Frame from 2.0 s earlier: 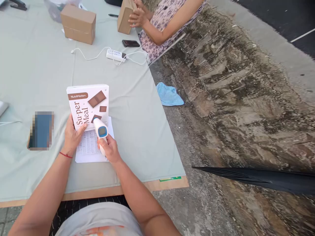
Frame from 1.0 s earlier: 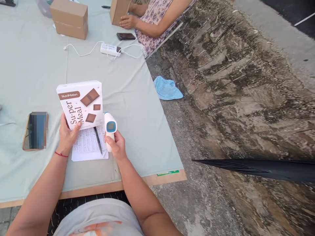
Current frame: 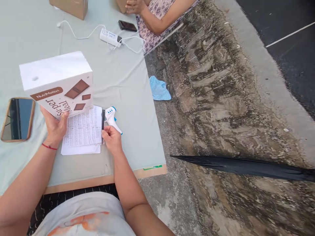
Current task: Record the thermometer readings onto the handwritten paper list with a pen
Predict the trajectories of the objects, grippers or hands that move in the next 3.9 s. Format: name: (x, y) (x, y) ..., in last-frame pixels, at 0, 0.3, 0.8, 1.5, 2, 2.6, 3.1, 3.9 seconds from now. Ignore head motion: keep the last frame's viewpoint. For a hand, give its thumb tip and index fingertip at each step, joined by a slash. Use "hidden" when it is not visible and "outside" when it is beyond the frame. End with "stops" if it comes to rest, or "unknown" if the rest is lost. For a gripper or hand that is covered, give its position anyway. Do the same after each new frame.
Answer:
white and brown Super Meal box: (59, 84) (75, 88) (79, 88) stops
black pen: (103, 126) (118, 140) (112, 151) (115, 148) stops
left hand: (70, 113)/(52, 98) (74, 114)/(50, 96) (96, 137)/(98, 131) (97, 140)/(99, 132) stops
right hand: (100, 129)/(102, 131) (116, 136)/(116, 137) (106, 142)/(106, 137) (103, 141)/(103, 142) stops

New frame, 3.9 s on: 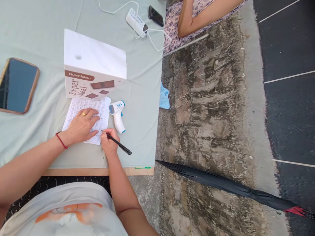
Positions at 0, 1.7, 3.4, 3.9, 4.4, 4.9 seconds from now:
white and brown Super Meal box: (94, 66) (93, 70) (91, 77) (89, 75) stops
white and blue infrared thermometer: (118, 115) (118, 115) (99, 108) (98, 109) (124, 119) (121, 116)
black pen: (117, 142) (84, 111) stops
left hand: (95, 129)/(99, 121) (81, 97)/(71, 74) (80, 94)/(73, 81) (83, 96)/(74, 80) (83, 99)/(68, 77) unknown
right hand: (104, 132)/(102, 133) (103, 129)/(103, 126) (90, 114)/(91, 112) (91, 116)/(90, 116) (116, 129)/(115, 125) (115, 122)/(116, 117)

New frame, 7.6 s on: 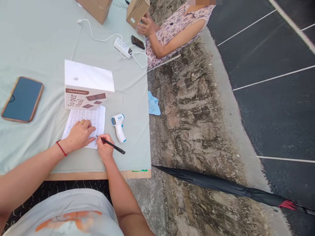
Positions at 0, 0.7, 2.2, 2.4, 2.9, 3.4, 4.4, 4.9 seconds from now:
white and blue infrared thermometer: (118, 127) (118, 127) (118, 127) (118, 127) (118, 127) (118, 124) (94, 114) (100, 116)
black pen: (111, 144) (113, 145) (113, 145) (113, 146) (111, 129) (86, 115) stops
left hand: (92, 137)/(91, 131) (92, 137)/(91, 132) (93, 137)/(92, 131) (92, 137)/(92, 131) (74, 107)/(60, 99) unknown
right hand: (99, 137)/(99, 140) (100, 137)/(100, 139) (101, 137)/(101, 139) (102, 137)/(102, 139) (111, 132)/(109, 128) (114, 129)/(120, 126) (93, 118)/(91, 121) (96, 121)/(93, 123)

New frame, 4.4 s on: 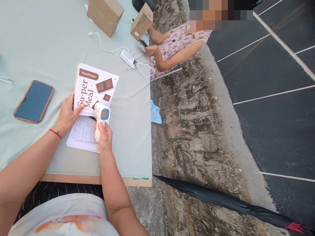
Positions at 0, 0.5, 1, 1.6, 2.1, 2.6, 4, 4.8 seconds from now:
white and blue infrared thermometer: (101, 119) (107, 121) (120, 127) (126, 132) stops
black pen: (93, 118) (93, 118) (93, 118) (100, 122) (127, 139) (119, 150) stops
right hand: (99, 122)/(96, 125) (102, 125)/(99, 127) (113, 132)/(114, 127) (107, 131)/(106, 127) (115, 140)/(116, 142) (105, 142)/(105, 143) stops

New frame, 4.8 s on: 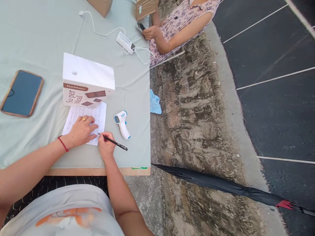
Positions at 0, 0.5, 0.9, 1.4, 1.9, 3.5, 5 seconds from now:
white and blue infrared thermometer: (122, 124) (122, 124) (122, 124) (122, 124) (121, 121) (93, 110) (125, 125)
black pen: (113, 142) (115, 142) (116, 143) (108, 131) (100, 117) (100, 117) (97, 115)
left hand: (94, 134)/(95, 128) (94, 134)/(95, 128) (94, 134)/(95, 128) (71, 101)/(64, 96) (79, 102)/(63, 81) (78, 99)/(70, 88) (76, 98)/(67, 86)
right hand: (101, 135)/(100, 136) (102, 135)/(101, 136) (104, 134)/(103, 136) (110, 128)/(109, 125) (116, 128)/(122, 122) (88, 115)/(86, 118) (103, 122)/(102, 118)

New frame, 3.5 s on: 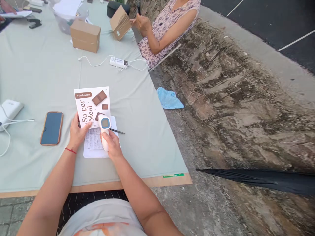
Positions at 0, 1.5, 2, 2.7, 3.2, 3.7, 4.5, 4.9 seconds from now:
white and brown Super Meal box: (93, 107) (92, 107) (88, 101) (97, 108) (99, 119) stops
white and blue infrared thermometer: (104, 128) (140, 133) stops
black pen: (116, 131) (111, 129) (110, 128) (142, 151) (132, 156) stops
left hand: (92, 121)/(85, 114) (90, 121)/(82, 113) (89, 118)/(80, 109) (93, 126)/(84, 114) (93, 135)/(85, 125) (114, 163)/(116, 152) stops
right hand: (102, 132)/(102, 135) (119, 134)/(117, 131) (116, 133)/(113, 133) (126, 142)/(124, 141) (120, 151)/(117, 150) (121, 151)/(120, 152) (118, 151)/(118, 154) (119, 151)/(118, 154)

